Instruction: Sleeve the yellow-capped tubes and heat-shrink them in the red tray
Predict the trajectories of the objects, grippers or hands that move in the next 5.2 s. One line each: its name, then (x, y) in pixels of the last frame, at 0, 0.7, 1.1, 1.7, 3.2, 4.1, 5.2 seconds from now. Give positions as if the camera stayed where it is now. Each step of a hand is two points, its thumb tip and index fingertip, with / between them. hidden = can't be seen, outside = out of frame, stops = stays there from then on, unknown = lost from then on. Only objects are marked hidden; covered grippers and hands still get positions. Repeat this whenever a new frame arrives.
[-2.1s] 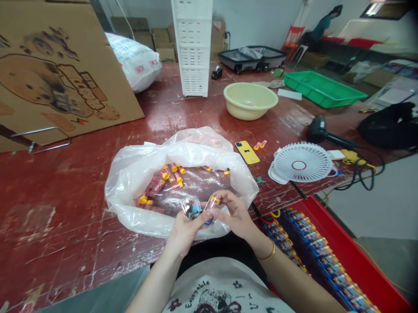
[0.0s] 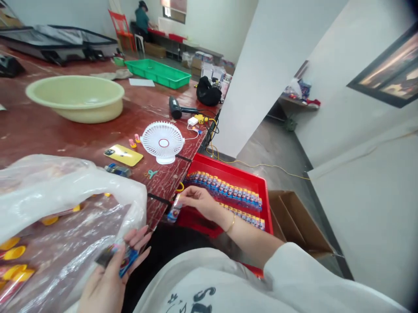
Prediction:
stack of blue printed shrink sleeves: (118, 257) (108, 269) (89, 290) outside outside (87, 285) outside
yellow-capped tube: (175, 209) (210, 205) hidden hidden hidden hidden hidden
yellow-capped tube: hidden hidden hidden hidden (75, 276) (203, 195) hidden
left hand: (131, 235)/(137, 230) (122, 253)/(127, 246) (108, 271)/(115, 262) outside (56, 287)/(87, 268) (91, 265)/(106, 248) outside
right hand: (182, 198)/(184, 197) (208, 196)/(209, 195) (204, 197)/(207, 196) (9, 311)/outside outside/(68, 264) (197, 208)/(203, 192) (59, 231)/(52, 233)

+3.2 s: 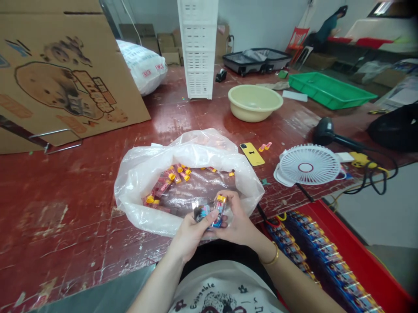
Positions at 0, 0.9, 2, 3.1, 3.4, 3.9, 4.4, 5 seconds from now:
stack of blue printed shrink sleeves: (202, 212) (215, 218) (193, 219) (200, 207) (203, 207) (207, 212) (222, 213) (212, 211)
yellow-capped tube: (219, 210) (318, 246) hidden hidden hidden hidden hidden hidden
yellow-capped tube: hidden hidden hidden (211, 212) (213, 213) (221, 210) (325, 286) hidden
left hand: (219, 209)/(221, 210) (226, 211)/(225, 205) (207, 214)/(205, 220) (218, 204)/(218, 204) (220, 203)/(221, 204) (212, 196)/(221, 203) (235, 212)/(229, 209) (224, 208)/(220, 204)
right hand: (208, 230)/(218, 199) (297, 249)/(320, 243) (206, 172)/(202, 170) (204, 238)/(211, 202) (208, 228)/(213, 202) (215, 225)/(226, 201) (307, 280)/(332, 283) (270, 219)/(276, 211)

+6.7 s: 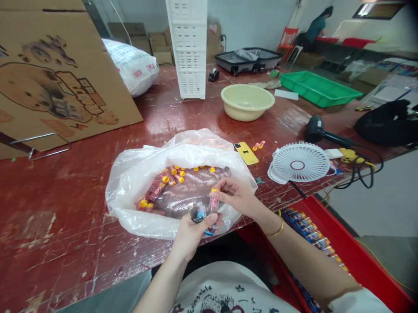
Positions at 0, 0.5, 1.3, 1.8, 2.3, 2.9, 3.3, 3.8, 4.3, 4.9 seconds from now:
stack of blue printed shrink sleeves: (201, 215) (202, 207) (205, 213) (215, 214) (202, 213) (198, 214) (198, 214) (200, 214) (203, 206) (205, 211)
yellow-capped tube: (214, 200) (214, 215) (284, 224) (309, 272) hidden hidden hidden hidden hidden hidden
yellow-capped tube: (212, 170) (212, 170) (212, 170) (212, 170) (212, 170) (220, 178) (216, 188) (213, 201) (212, 215) (217, 211)
left hand: (219, 214)/(216, 215) (221, 205)/(222, 207) (220, 207)/(217, 201) (232, 212)/(226, 213) (214, 212)/(211, 206) (208, 209)/(209, 211) (218, 217)/(210, 217) (218, 212)/(216, 213) (221, 202)/(223, 206) (221, 210)/(224, 212)
right hand: (213, 197)/(217, 193) (211, 230)/(215, 204) (278, 236)/(293, 221) (298, 278)/(316, 270) (259, 211)/(261, 207) (217, 177)/(215, 176) (222, 184)/(226, 186) (215, 197)/(218, 195) (209, 229)/(214, 203) (211, 231)/(216, 202)

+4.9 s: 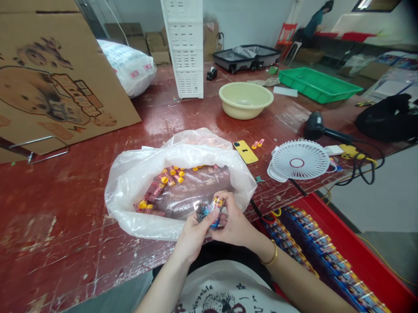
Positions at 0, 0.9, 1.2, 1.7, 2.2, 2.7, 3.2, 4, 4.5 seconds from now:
stack of blue printed shrink sleeves: (203, 211) (206, 214) (216, 217) (205, 212) (192, 218) (199, 217) (199, 216) (198, 210) (203, 210)
yellow-capped tube: (216, 211) (312, 230) (327, 288) hidden hidden hidden hidden hidden hidden
yellow-capped tube: hidden hidden hidden hidden hidden (216, 190) (214, 194) (209, 215) (220, 212)
left hand: (219, 210)/(222, 212) (222, 211)/(216, 203) (230, 211)/(227, 212) (220, 212)/(215, 203) (204, 212)/(206, 213) (212, 213)/(213, 216) (218, 223)/(210, 226) (214, 207)/(216, 208) (220, 211)/(223, 211)
right hand: (210, 231)/(214, 202) (296, 242)/(311, 227) (319, 295)/(335, 287) (305, 267)/(313, 263) (202, 170)/(203, 166) (217, 193)/(223, 182) (216, 200)/(216, 193) (211, 220)/(212, 204) (211, 229)/(219, 202)

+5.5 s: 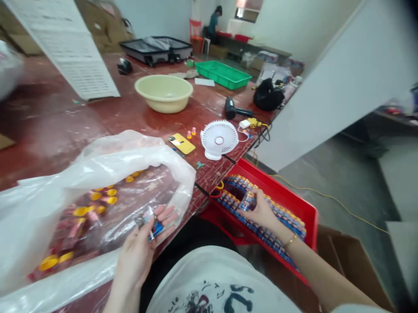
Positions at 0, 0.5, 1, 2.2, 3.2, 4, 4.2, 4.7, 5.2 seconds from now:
stack of blue printed shrink sleeves: (150, 224) (159, 225) (111, 249) (125, 246) (119, 236) (131, 235) (142, 235) (164, 227) (158, 234)
yellow-capped tube: (248, 201) (265, 228) hidden hidden hidden hidden hidden hidden hidden
yellow-capped tube: hidden hidden hidden (126, 213) (137, 233) (148, 225) (153, 223) (276, 227) hidden
left hand: (161, 212)/(164, 205) (170, 216)/(168, 213) (126, 240)/(132, 233) (145, 233)/(146, 235) (132, 223)/(147, 221) (145, 224)/(151, 225) (147, 221)/(156, 224) (176, 218)/(176, 212) (171, 228)/(170, 222)
right hand: (238, 211)/(248, 196) (256, 236)/(264, 225) (190, 212)/(190, 206) (131, 209)/(135, 204) (142, 252)/(135, 220) (147, 248)/(145, 215) (150, 228)/(157, 215) (272, 213)/(275, 218) (255, 212)/(257, 210)

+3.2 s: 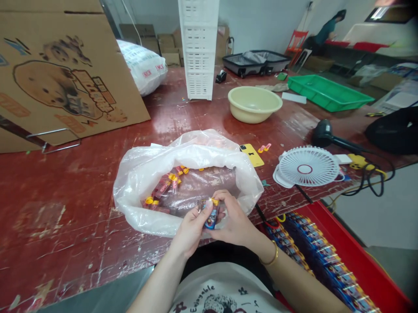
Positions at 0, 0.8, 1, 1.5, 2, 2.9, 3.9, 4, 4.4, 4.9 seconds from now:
stack of blue printed shrink sleeves: (202, 209) (208, 212) (216, 218) (230, 223) (223, 224) (194, 222) (207, 229) (207, 229) (212, 225) (220, 222)
yellow-capped tube: (212, 214) (220, 213) (226, 213) outside hidden hidden hidden hidden hidden hidden
yellow-capped tube: hidden hidden hidden hidden hidden hidden (214, 206) (212, 206) (213, 221) (220, 217)
left hand: (216, 204)/(220, 209) (223, 211)/(222, 214) (225, 210)/(225, 216) (245, 221)/(240, 215) (238, 227)/(230, 220) (199, 214)/(203, 218) (217, 226)/(211, 217) (216, 221)/(213, 217) (215, 204)/(221, 210) (223, 216)/(225, 221)
right hand: (207, 230)/(213, 203) (213, 230)/(221, 203) (225, 217)/(229, 208) (355, 293)/(358, 303) (327, 274)/(330, 273) (203, 180)/(203, 174) (213, 204)/(218, 199) (213, 203)/(217, 198) (207, 253)/(211, 210) (214, 236)/(220, 207)

